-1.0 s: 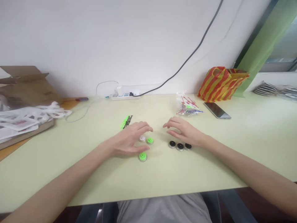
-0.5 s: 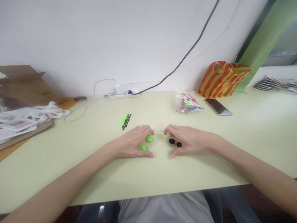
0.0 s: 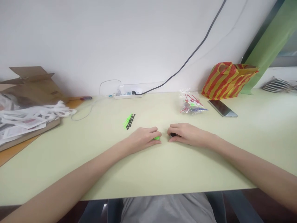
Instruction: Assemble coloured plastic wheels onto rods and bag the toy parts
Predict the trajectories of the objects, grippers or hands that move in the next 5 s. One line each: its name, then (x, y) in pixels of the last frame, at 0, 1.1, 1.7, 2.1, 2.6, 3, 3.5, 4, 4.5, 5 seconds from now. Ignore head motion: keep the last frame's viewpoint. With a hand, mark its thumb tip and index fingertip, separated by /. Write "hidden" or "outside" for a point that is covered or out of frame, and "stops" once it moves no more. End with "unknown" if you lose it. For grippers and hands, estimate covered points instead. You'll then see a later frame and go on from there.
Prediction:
green plastic wheel: (157, 138) (161, 128) stops
green plastic rod: hidden (126, 119) (124, 120) (152, 116) (162, 121) (162, 124) (161, 124) (161, 125) stops
left hand: (161, 142)/(159, 139) (125, 115)/(122, 120) (124, 113)/(122, 116) (147, 117)/(147, 119) (161, 122)/(158, 123) (159, 125)/(156, 125) (158, 125)/(155, 127) (160, 125)/(157, 128) (160, 127)/(156, 130) (159, 127)/(155, 131)
right hand: (169, 140)/(171, 140) (166, 135)/(160, 128) (169, 130)/(162, 120) (163, 120)/(159, 111) (163, 121)/(168, 124) (163, 123)/(168, 127) (162, 124)/(168, 127) (162, 126)/(166, 128) stops

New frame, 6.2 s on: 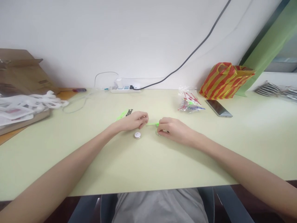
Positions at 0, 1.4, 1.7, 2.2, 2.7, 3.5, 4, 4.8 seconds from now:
green plastic rod: hidden (151, 112) (158, 120) (162, 127) (162, 127) (162, 128) (162, 128) (159, 128)
left hand: (147, 120)/(145, 125) (147, 113)/(146, 115) (151, 120)/(153, 123) (158, 128)/(158, 129) (158, 129)/(158, 131) (158, 130)/(157, 133) (158, 131)/(157, 135) (156, 128)/(156, 131)
right hand: (159, 132)/(160, 136) (163, 116)/(158, 108) (162, 118)/(163, 124) (162, 127)/(168, 131) (162, 128)/(170, 131) (162, 128)/(171, 131) (164, 128)/(170, 132) (162, 127)/(167, 131)

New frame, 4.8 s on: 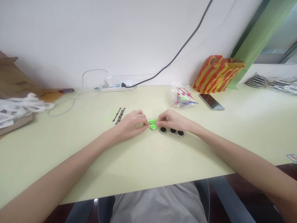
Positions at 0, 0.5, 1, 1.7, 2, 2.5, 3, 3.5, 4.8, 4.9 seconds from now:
white plastic wheel: (130, 135) (130, 135) (130, 135) (128, 134) (134, 115) (150, 114) stops
green plastic rod: (113, 115) (113, 115) (113, 114) (117, 103) (118, 98) (140, 110) (146, 110) (149, 107) (151, 110) (151, 111)
left hand: (149, 126)/(149, 129) (145, 118)/(147, 122) (114, 114)/(108, 119) (111, 108)/(109, 111) (117, 102)/(116, 104) (137, 112)/(135, 117) (142, 112)/(141, 116) (142, 112)/(144, 110) (144, 111)/(147, 112) (144, 112)/(147, 113)
right hand: (156, 124)/(161, 128) (157, 117)/(158, 121) (150, 129)/(143, 130) (129, 134)/(132, 136) (135, 116)/(137, 117) (146, 111)/(140, 101) (149, 110)/(152, 115) (156, 106)/(159, 110) (157, 111)/(157, 110) (157, 111)/(157, 111)

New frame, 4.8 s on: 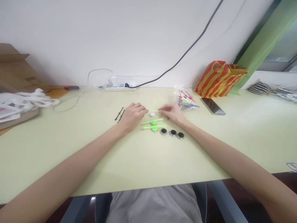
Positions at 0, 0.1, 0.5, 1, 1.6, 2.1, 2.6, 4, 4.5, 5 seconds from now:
black plastic wheel: (163, 131) (163, 131) (163, 131) (163, 131) (163, 131) (163, 131) (163, 131) (166, 113) stops
black plastic rod: (119, 114) (119, 114) (119, 114) (119, 114) (119, 114) (119, 114) (119, 114) (116, 115) (116, 111) (141, 106)
left hand: (146, 112)/(148, 113) (146, 113)/(149, 114) (146, 114)/(150, 114) (148, 116)/(152, 116) (147, 116)/(153, 118) (147, 115)/(150, 115) (146, 114)/(149, 115) (120, 110)/(117, 115) (117, 113)/(111, 115) (143, 103)/(137, 111)
right hand: (158, 112)/(159, 112) (159, 113)/(159, 112) (159, 114)/(158, 113) (158, 114)/(154, 115) (157, 115)/(154, 116) (158, 114)/(155, 115) (161, 112)/(158, 110) (166, 110)/(167, 108) (171, 104)/(171, 103) (158, 110)/(157, 98)

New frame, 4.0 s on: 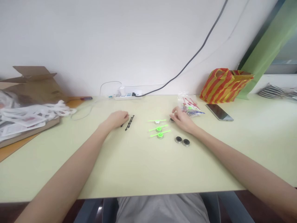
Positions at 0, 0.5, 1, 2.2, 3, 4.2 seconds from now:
black plastic rod: (124, 121) (125, 118) (147, 114) (172, 114) (173, 117) (173, 118)
left hand: (128, 117)/(125, 121) (125, 120)/(120, 122) (150, 110)/(144, 118) (126, 106)/(128, 109) (129, 107)/(128, 111) (130, 108)/(130, 111)
right hand: (171, 116)/(172, 115) (176, 110)/(176, 110) (164, 117)/(162, 106) (171, 115)/(171, 117) (175, 118)/(174, 119) (174, 120)/(175, 122)

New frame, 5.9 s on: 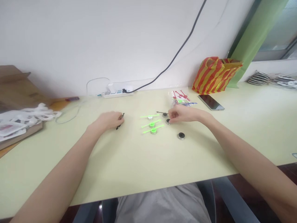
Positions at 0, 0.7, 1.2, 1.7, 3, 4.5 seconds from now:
black plastic wheel: (168, 121) (169, 121) (169, 121) (169, 121) (169, 121) (152, 119)
black plastic rod: (122, 116) (137, 110) (158, 115) (167, 117) (168, 120) (151, 118)
left hand: (122, 121)/(116, 123) (135, 114)/(132, 118) (150, 120)/(153, 119) (154, 123)/(160, 121) (155, 125)/(160, 120) (160, 123)/(156, 121)
right hand: (171, 123)/(175, 122) (162, 108)/(158, 106) (162, 114)/(164, 119) (169, 118)/(172, 121) (169, 121)/(167, 122) (151, 121)/(148, 118)

